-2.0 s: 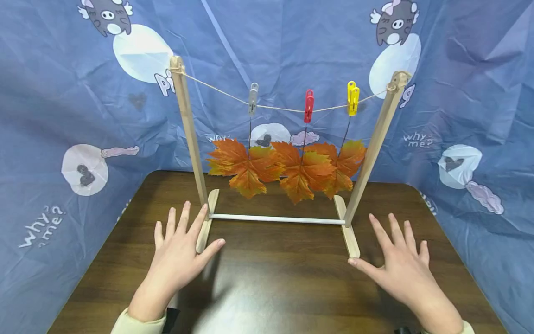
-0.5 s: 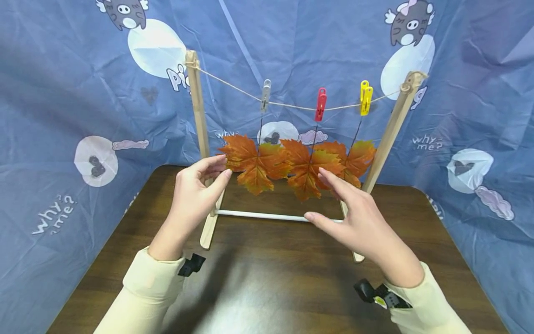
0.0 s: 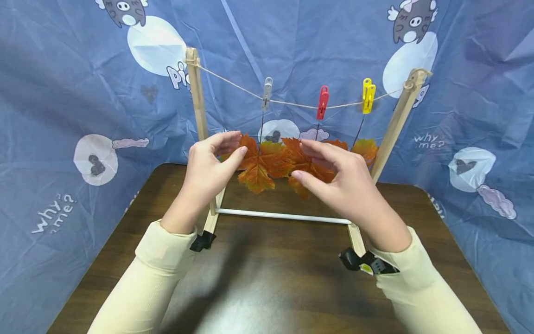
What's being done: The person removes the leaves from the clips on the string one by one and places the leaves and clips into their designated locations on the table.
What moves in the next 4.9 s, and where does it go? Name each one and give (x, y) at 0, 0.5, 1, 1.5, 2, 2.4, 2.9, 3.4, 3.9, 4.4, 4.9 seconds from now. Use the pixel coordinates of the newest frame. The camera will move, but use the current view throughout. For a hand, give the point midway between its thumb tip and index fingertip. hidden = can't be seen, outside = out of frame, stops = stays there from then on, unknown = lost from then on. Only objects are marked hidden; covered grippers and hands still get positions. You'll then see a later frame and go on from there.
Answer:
orange maple leaf: (259, 164) (259, 164) (259, 164) (259, 166) (261, 166) (261, 166) (259, 170) (257, 177) (254, 192) (241, 212) (231, 232)
gray clothespin: (267, 94) (267, 94) (267, 94) (266, 96) (266, 96) (266, 97) (269, 92) (273, 83) (279, 76) (293, 84) (306, 105)
left hand: (243, 143) (250, 127) (256, 123) (261, 127) (263, 128) (263, 129) (263, 132) (262, 141) (257, 154) (250, 171) (244, 189)
right hand: (294, 160) (280, 118) (271, 94) (263, 86) (260, 95) (260, 95) (263, 86) (269, 74) (275, 66) (290, 77) (304, 100)

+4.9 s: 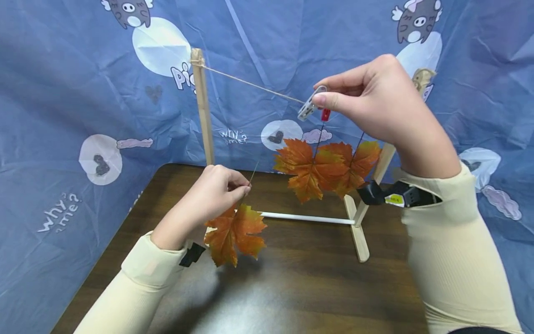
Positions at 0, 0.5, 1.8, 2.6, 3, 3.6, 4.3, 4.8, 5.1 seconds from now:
orange maple leaf: (235, 232) (230, 245) (226, 277) (230, 293) (233, 295) (236, 296) (237, 297) (238, 297) (232, 296)
gray clothespin: (310, 105) (314, 149) (330, 219) (333, 237) (333, 241) (334, 246) stops
left hand: (248, 189) (245, 201) (245, 230) (248, 247) (248, 250) (251, 253) (254, 254) (255, 253) (257, 249)
right hand: (309, 100) (311, 150) (325, 217) (330, 235) (331, 238) (331, 244) (331, 249) (332, 245) (332, 239)

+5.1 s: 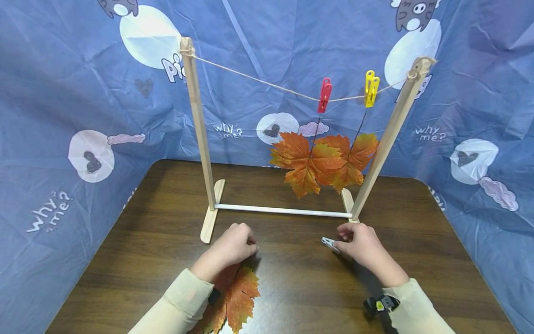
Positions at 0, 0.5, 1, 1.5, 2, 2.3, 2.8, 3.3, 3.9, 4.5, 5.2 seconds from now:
left hand: (254, 245) (265, 229) (274, 215) (282, 193) (288, 173) (292, 163) (296, 147) (302, 136) (311, 127) (318, 131) (315, 133)
right hand: (330, 234) (327, 220) (327, 206) (326, 182) (328, 155) (327, 138) (327, 114) (329, 88) (326, 81) (318, 95) (316, 95)

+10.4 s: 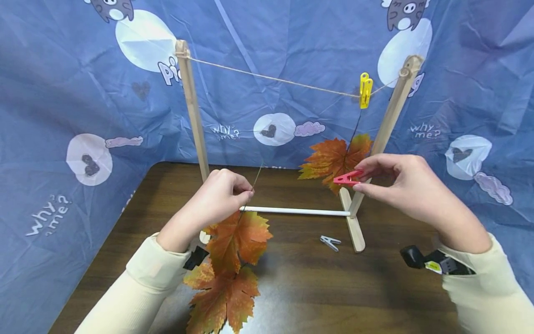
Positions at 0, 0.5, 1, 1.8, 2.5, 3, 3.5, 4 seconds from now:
orange maple leaf: (238, 238) (231, 251) (227, 264) (224, 280) (226, 288) (227, 290) stops
red clothespin: (349, 178) (342, 207) (330, 232) (327, 249) (330, 253) stops
left hand: (251, 193) (246, 203) (241, 214) (236, 228) (238, 239) stops
right hand: (347, 179) (337, 203) (330, 230) (327, 248) (329, 253) (328, 254) (328, 255) (332, 247)

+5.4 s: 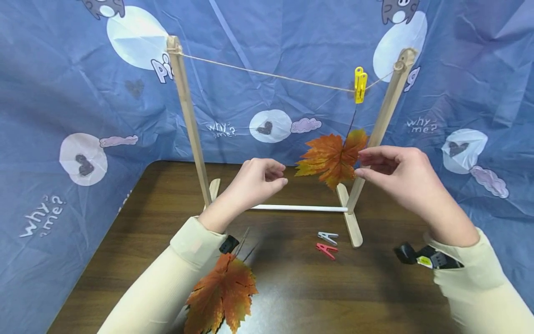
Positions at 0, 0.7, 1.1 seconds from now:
left hand: (283, 176) (305, 146) (315, 132)
right hand: (349, 166) (361, 112) (356, 86)

